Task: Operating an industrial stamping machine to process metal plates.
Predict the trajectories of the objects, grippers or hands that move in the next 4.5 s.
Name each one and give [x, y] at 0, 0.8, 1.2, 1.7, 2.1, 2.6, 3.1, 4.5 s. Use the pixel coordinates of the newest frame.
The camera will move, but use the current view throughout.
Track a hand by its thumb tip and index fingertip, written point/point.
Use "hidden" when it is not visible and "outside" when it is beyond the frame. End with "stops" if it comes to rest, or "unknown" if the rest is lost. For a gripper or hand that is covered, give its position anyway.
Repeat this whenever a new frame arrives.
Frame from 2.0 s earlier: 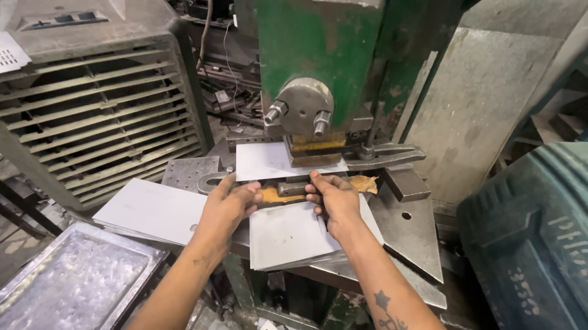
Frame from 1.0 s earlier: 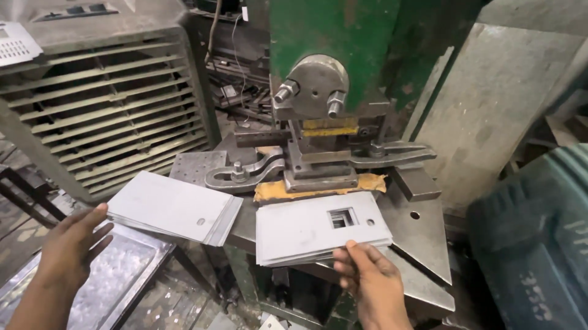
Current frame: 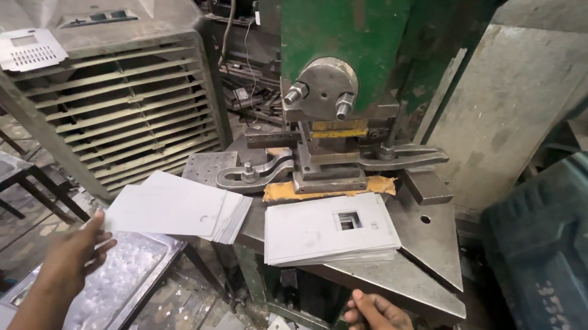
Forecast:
grey metal plate: [165, 209] [164, 221] [159, 223] [305, 182] [307, 158] [309, 159] [311, 160] [321, 235]
grey metal plate: hidden hidden hidden [164, 215] [164, 215] [164, 215] [182, 214] [278, 188]
left hand: [99, 216]/[105, 232] [97, 242]/[103, 250] [82, 238]/[91, 248] [241, 185]/[253, 191] [261, 181]/[258, 176] [267, 189]/[254, 177] [133, 209]/[117, 205] [203, 202]/[212, 203]
right hand: [355, 294]/[354, 304] [339, 288]/[336, 302] [340, 290]/[336, 302] [328, 207]/[320, 205] [328, 173]/[329, 180] [331, 174]/[332, 183] [333, 175]/[333, 183] [326, 243]/[320, 242]

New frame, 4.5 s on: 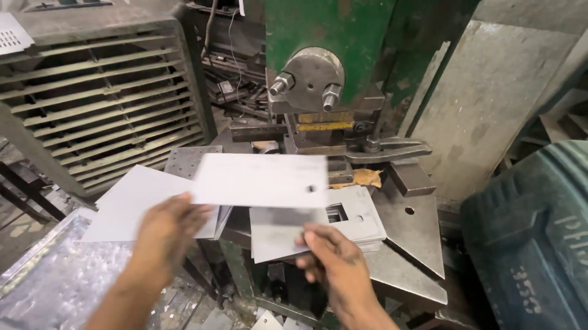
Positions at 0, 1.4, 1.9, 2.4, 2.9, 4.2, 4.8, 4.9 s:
grey metal plate: [261, 181] [296, 152] [296, 153] [317, 221] [315, 216] hidden hidden hidden
stack of blank metal plates: [152, 205] [152, 205] [152, 205] [152, 205] [152, 205] [152, 205] [166, 191] [161, 195]
bundle of punched metal plates: [306, 230] [306, 230] [306, 230] [306, 230] [317, 215] [306, 197] [312, 204] [314, 209]
left hand: [183, 196]/[193, 197] [259, 184]/[246, 170] [257, 185]/[246, 167] [258, 263]/[229, 239] [294, 255]/[248, 226] [266, 240]/[242, 218] [223, 231]/[206, 186] [200, 228]/[200, 193]
right hand: [310, 233]/[304, 233] [322, 166]/[320, 175] [323, 162]/[319, 165] [346, 239]/[341, 244] [374, 232]/[393, 212] [376, 229]/[373, 212] [375, 221]/[375, 207] [374, 219]/[375, 206]

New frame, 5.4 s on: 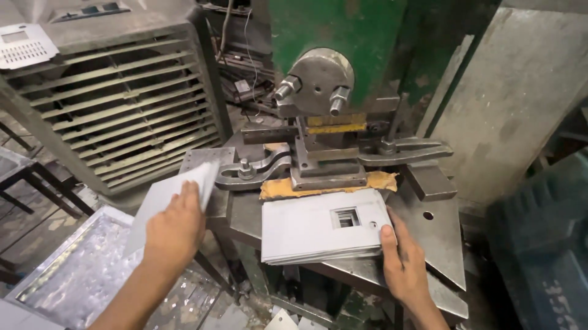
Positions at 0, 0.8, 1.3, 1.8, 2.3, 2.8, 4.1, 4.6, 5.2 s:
stack of blank metal plates: [170, 209] [197, 214] [201, 211] [208, 211] stops
bundle of punched metal plates: [323, 225] [325, 227] [326, 227] [326, 225] [329, 226] [335, 237] [353, 215] [348, 213] [343, 209]
left hand: [193, 215]/[188, 186] [230, 241]/[230, 189] [243, 262]/[219, 188] [281, 255]/[258, 239] [275, 256]/[257, 247] [282, 281]/[260, 271] [311, 230]/[301, 208] [292, 228]/[283, 198] [295, 216]/[272, 192]
right hand: [388, 227]/[388, 210] [389, 227]/[390, 210] [389, 228]/[390, 211] [403, 226]/[394, 212] [403, 226]/[392, 211] [398, 223]/[391, 213] [426, 205]/[420, 199] [410, 219]/[407, 204] [397, 216]/[395, 199]

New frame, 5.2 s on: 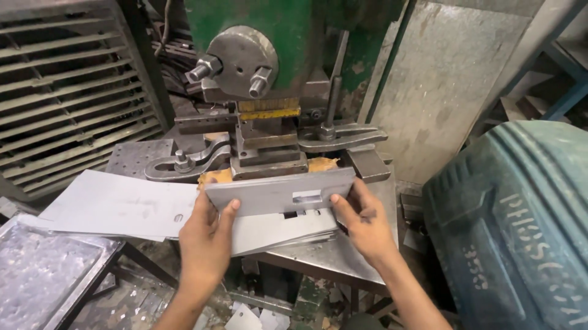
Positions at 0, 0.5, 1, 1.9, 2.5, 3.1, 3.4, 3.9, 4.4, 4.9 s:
bundle of punched metal plates: [280, 193] [283, 241] [162, 303] [7, 316] outside outside outside outside outside hidden
bundle of punched metal plates: [280, 230] [280, 230] [280, 230] [280, 230] [280, 230] [280, 230] [280, 230] [280, 230] [280, 230] [334, 185]
left hand: [235, 204]/[211, 181] [205, 228]/[213, 217] [113, 268]/[125, 260] outside outside outside outside outside outside [313, 245]/[313, 249]
right hand: [335, 198]/[334, 182] [357, 252]/[354, 229] unknown

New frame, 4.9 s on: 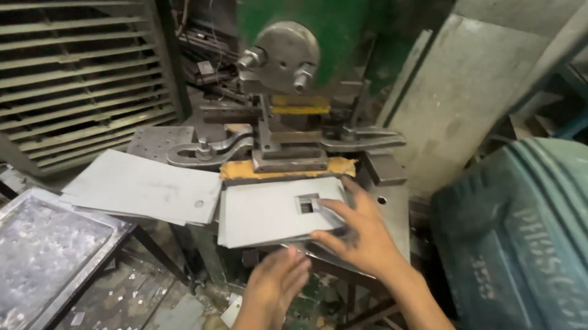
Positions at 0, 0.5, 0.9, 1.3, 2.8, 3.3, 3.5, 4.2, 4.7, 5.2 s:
bundle of punched metal plates: [283, 211] [294, 203] [298, 206] [312, 211] [310, 199] [302, 224] [303, 223] [302, 224] [297, 249] [319, 259]
left hand: [289, 250]/[293, 253] [314, 219]/[321, 228] [314, 220]/[329, 230] [322, 225]/[337, 233] [331, 208]/[341, 208] [304, 214]/[320, 222] [305, 213]/[320, 220] [309, 216]/[324, 224] [290, 243]/[290, 234] [312, 284]/[308, 267]
right hand: [317, 236]/[324, 205] [326, 236]/[332, 207] [332, 249]/[343, 230] [343, 256]/[365, 224] [388, 190]/[395, 177] [367, 233]/[378, 225] [375, 227]/[389, 218] [393, 233]/[381, 233] [389, 249]/[351, 265] [337, 270]/[339, 263]

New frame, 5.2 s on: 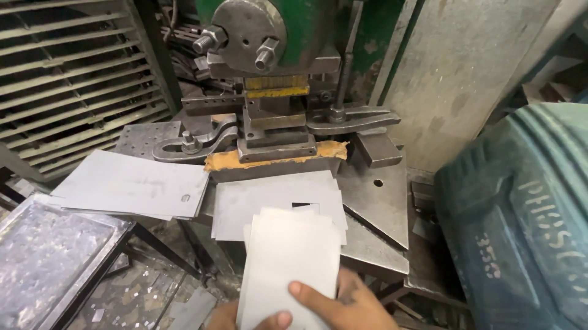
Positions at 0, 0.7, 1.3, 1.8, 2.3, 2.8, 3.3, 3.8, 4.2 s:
bundle of punched metal plates: [289, 270] [265, 195] [300, 194] [302, 195] [303, 201] [304, 199] [268, 266] [127, 282] [41, 295]
left hand: [282, 302]/[277, 284] [262, 213]/[191, 181] [261, 195]/[234, 164] [258, 197]/[230, 164] [257, 208]/[252, 190] [260, 209]/[246, 192] [217, 268]/[227, 249] [66, 253]/[70, 255] [2, 233]/[11, 259]
right hand: [299, 280]/[303, 270] [284, 219]/[282, 192] [349, 195]/[364, 151] [339, 203]/[365, 163] [343, 218]/[347, 198] [345, 217]/[349, 200] unknown

